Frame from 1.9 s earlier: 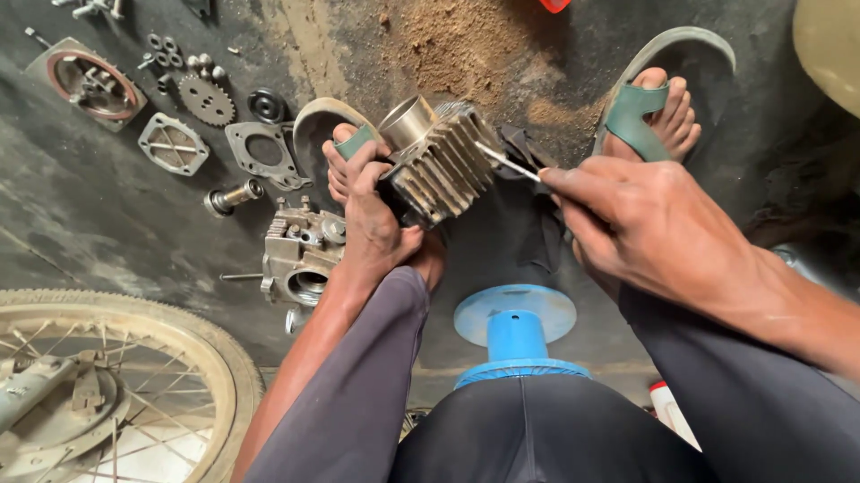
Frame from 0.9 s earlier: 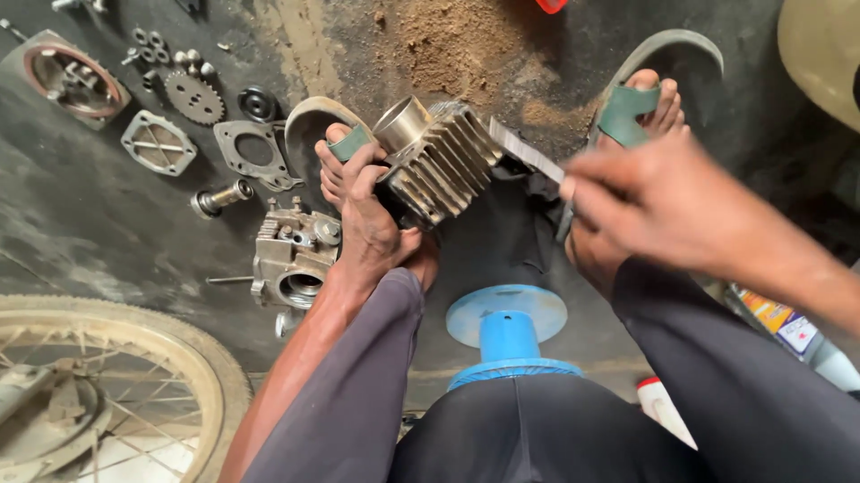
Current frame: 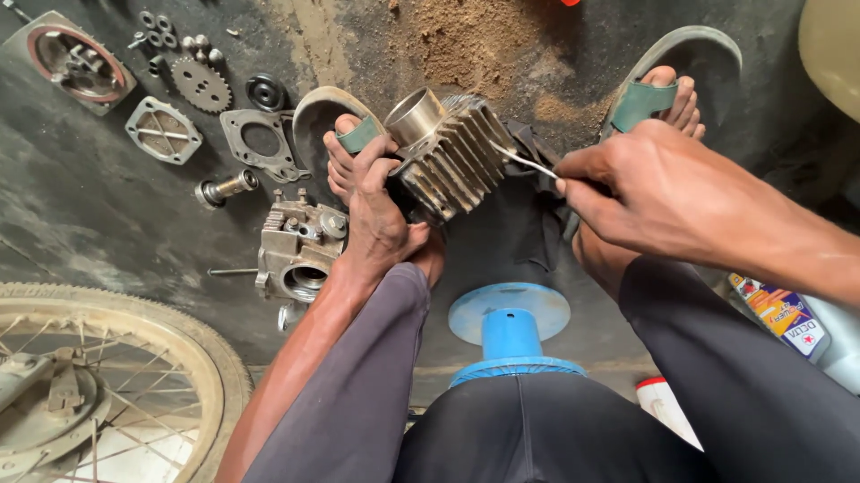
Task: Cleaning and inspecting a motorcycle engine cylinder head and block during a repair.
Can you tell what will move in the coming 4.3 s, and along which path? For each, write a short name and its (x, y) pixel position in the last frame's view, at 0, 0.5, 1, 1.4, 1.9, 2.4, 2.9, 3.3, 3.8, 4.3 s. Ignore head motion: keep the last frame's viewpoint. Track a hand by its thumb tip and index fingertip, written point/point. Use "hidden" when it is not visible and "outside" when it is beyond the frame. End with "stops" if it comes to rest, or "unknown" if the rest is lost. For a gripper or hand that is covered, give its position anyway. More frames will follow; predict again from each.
finned engine cylinder block: (446, 156) (444, 153) (446, 158) (447, 154) (456, 152) (462, 158) (469, 149) (467, 144) (470, 137) (461, 137)
thin metal scraper blade: (533, 165) (506, 151) (562, 98) (613, 49) (689, 8) stops
dark grey rag: (536, 185) (536, 185) (536, 185) (536, 185) (544, 149) (671, 105) (655, 78) (646, 62) (600, 298) hidden
left hand: (432, 206)/(391, 164) (428, 200)/(387, 158) (426, 204)/(391, 164) (422, 202)/(393, 156) (442, 201)/(415, 137) (469, 213)/(419, 128) (470, 201)/(426, 121) (467, 195)/(421, 117) (469, 192)/(419, 110) (457, 194)/(402, 113)
right hand: (568, 189)/(561, 168) (522, 175)/(519, 181) (740, 14)/(712, 56) (630, 107)/(642, 50) (542, 181)/(554, 152) (695, 102)/(698, 82) (590, 168)/(596, 147) (591, 273)/(596, 269) (579, 287)/(561, 280) (593, 239)/(568, 220)

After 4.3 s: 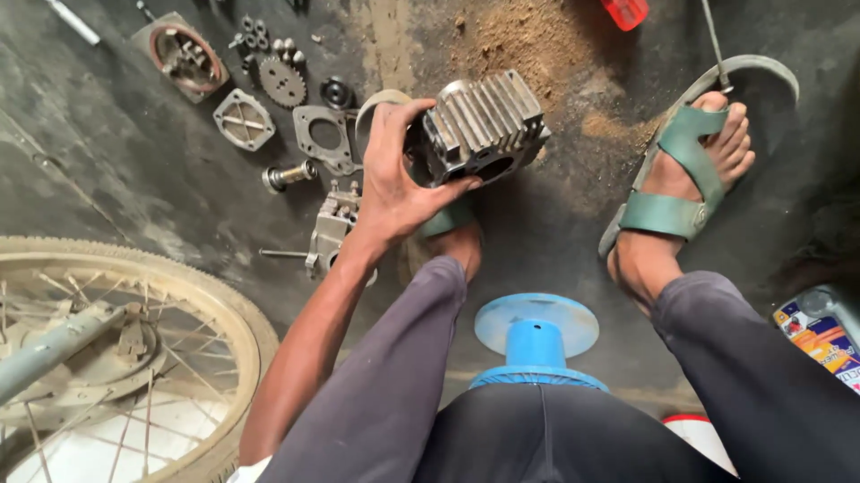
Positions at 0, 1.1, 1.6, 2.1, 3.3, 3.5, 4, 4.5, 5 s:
finned engine cylinder block: (481, 129) (472, 139) (446, 138) (443, 145) (444, 137) (445, 137) (443, 135) (454, 132) (454, 140)
dark grey rag: hidden hidden (630, 179) (536, 291) (508, 137) (505, 147) (559, 232) (467, 189) (494, 128)
left hand: (473, 183)/(430, 102) (484, 178)/(439, 88) (481, 164)/(415, 65) (503, 167)/(423, 73) (463, 182)/(414, 121) (466, 183)/(414, 122) (467, 187)/(414, 128) (464, 182)/(412, 113) (449, 171)/(419, 106)
right hand: (599, 238)/(577, 220) (556, 265)/(548, 266) (554, 240)/(548, 235) (541, 252)/(538, 244) (540, 154)/(536, 139) (540, 173)/(533, 152) (609, 260)/(570, 212) (519, 197)/(499, 153) (517, 137)/(549, 65)

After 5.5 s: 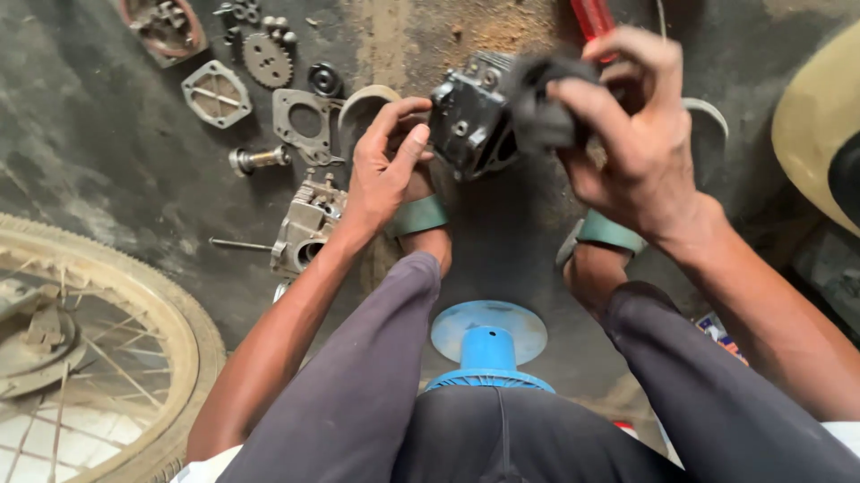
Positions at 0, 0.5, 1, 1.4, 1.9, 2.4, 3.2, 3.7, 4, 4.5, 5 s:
finned engine cylinder block: (484, 115) (484, 115) (484, 115) (484, 115) (449, 139) (445, 134) (462, 134) (466, 121) (470, 118) (453, 124) (464, 126)
dark grey rag: (548, 105) (522, 95) (513, 90) (506, 86) (475, 89) (494, 77) (530, 67) (474, 92) (607, 4) (474, 71) (482, 84)
left hand: (424, 131)/(426, 105) (408, 135)/(413, 105) (423, 180)/(408, 132) (456, 182)/(429, 131) (487, 187)/(444, 131) (477, 178)/(436, 124) (490, 174)/(441, 114) (500, 150)/(444, 86) (498, 149)/(440, 88) (490, 148)/(438, 87) (496, 152)/(446, 88)
right hand: (556, 135)/(549, 102) (457, 184)/(445, 137) (514, 182)/(443, 151) (441, 194)/(435, 178) (511, 97)/(468, 87) (547, 82)/(501, 73) (564, 89)/(518, 80) (514, 110)/(451, 87) (641, 22)/outside (529, 85)/(465, 79) (524, 77)/(478, 67)

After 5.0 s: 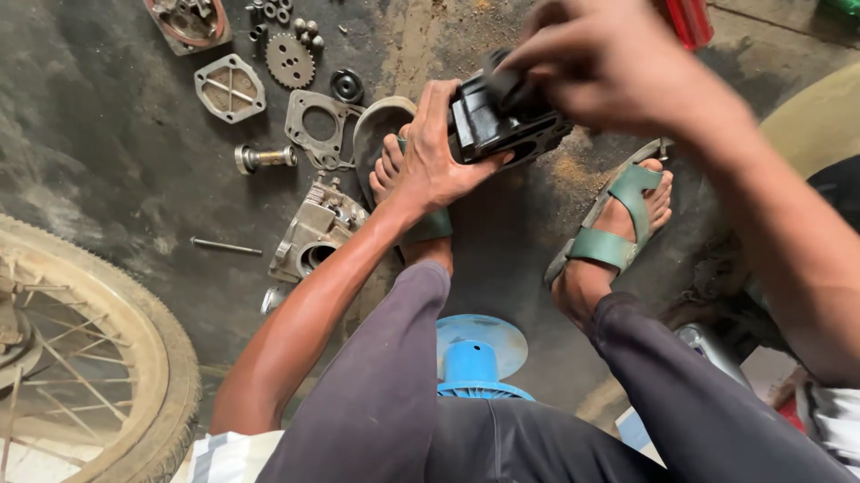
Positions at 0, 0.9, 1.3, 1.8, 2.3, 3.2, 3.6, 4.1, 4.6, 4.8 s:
finned engine cylinder block: (508, 117) (478, 132) (477, 126) (478, 120) (471, 131) (470, 143) (465, 130) (459, 144) (472, 118) (480, 123)
dark grey rag: (513, 83) (459, 106) (607, 64) (558, 86) (500, 104) (456, 134) (450, 129) (461, 127) (560, 101) (559, 111)
left hand: (506, 154)/(466, 88) (502, 158)/(461, 90) (500, 163)/(463, 91) (494, 160)/(459, 97) (495, 163)/(450, 97) (497, 168)/(461, 97) (491, 169)/(449, 98) (495, 168)/(460, 91) (498, 169)/(459, 82) (500, 179)/(457, 91)
right hand: (553, 80)/(513, 67) (505, 124)/(459, 100) (608, 64)/(605, 54) (467, 139)/(447, 111) (540, 130)/(476, 125) (488, 152)/(448, 141) (486, 188)/(461, 175) (523, 145)/(460, 127) (565, 115)/(555, 88) (556, 121)/(564, 104)

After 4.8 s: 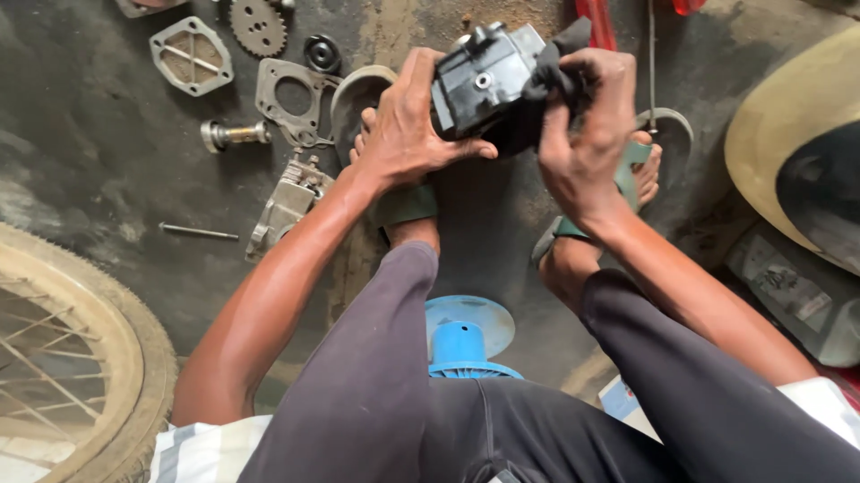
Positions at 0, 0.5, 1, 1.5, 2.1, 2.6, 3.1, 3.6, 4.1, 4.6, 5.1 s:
finned engine cylinder block: (490, 83) (498, 74) (499, 65) (487, 78) (500, 93) (484, 56) (451, 40) (446, 39) (458, 49) (466, 54) (475, 73)
dark grey rag: (559, 81) (475, 130) (531, 113) (494, 137) (568, 73) (537, 134) (492, 43) (582, 75) (496, 123) (491, 113) (453, 174)
left hand: (496, 155)/(450, 61) (451, 120)/(436, 66) (501, 135)/(441, 60) (496, 148)/(427, 79) (498, 135)/(439, 87) (471, 90)/(419, 68) (435, 67)/(396, 56) (432, 77)/(384, 53) (468, 114)/(387, 70) (473, 121)/(401, 63) (476, 131)/(416, 72)
right hand: (555, 92)/(564, 72) (495, 154)/(486, 130) (551, 130)/(552, 103) (500, 153)/(490, 101) (589, 72)/(598, 30) (575, 174)/(547, 147) (493, 80)/(503, 45) (581, 64)/(589, 26) (526, 117)/(511, 91) (541, 137)/(504, 100) (446, 197)/(448, 163)

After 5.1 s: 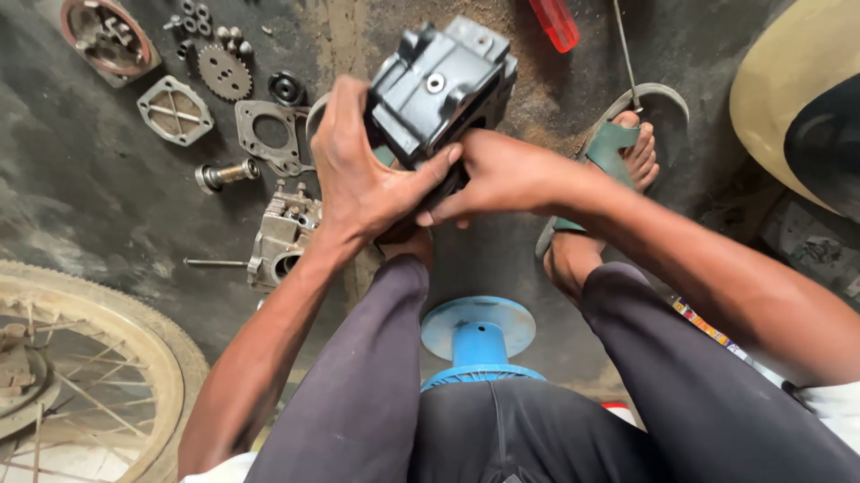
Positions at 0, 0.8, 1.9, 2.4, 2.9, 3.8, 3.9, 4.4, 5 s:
finned engine cylinder block: (441, 91) (431, 74) (394, 97) (402, 108) (405, 134) (353, 164) (354, 162) (378, 192) (483, 191)
dark grey rag: (441, 188) (447, 161) (426, 77) (556, 83) (512, 44) (464, 214) (520, 196) (525, 109) (653, 138)
left hand: (451, 148)/(380, 101) (445, 133)/(371, 92) (384, 140)/(357, 104) (344, 149)/(371, 120) (338, 181)/(374, 110) (256, 210)/(322, 162) (257, 209)/(299, 221) (258, 200)/(310, 180) (408, 234)/(399, 210)
right hand: (434, 212)/(437, 176) (456, 180)/(467, 154) (448, 114)/(429, 54) (569, 99)/(561, 86) (593, 200)/(493, 12) (508, 308)/(508, 263) (533, 252)/(535, 208) (561, 326)/(522, 37) (591, 325)/(569, 44)

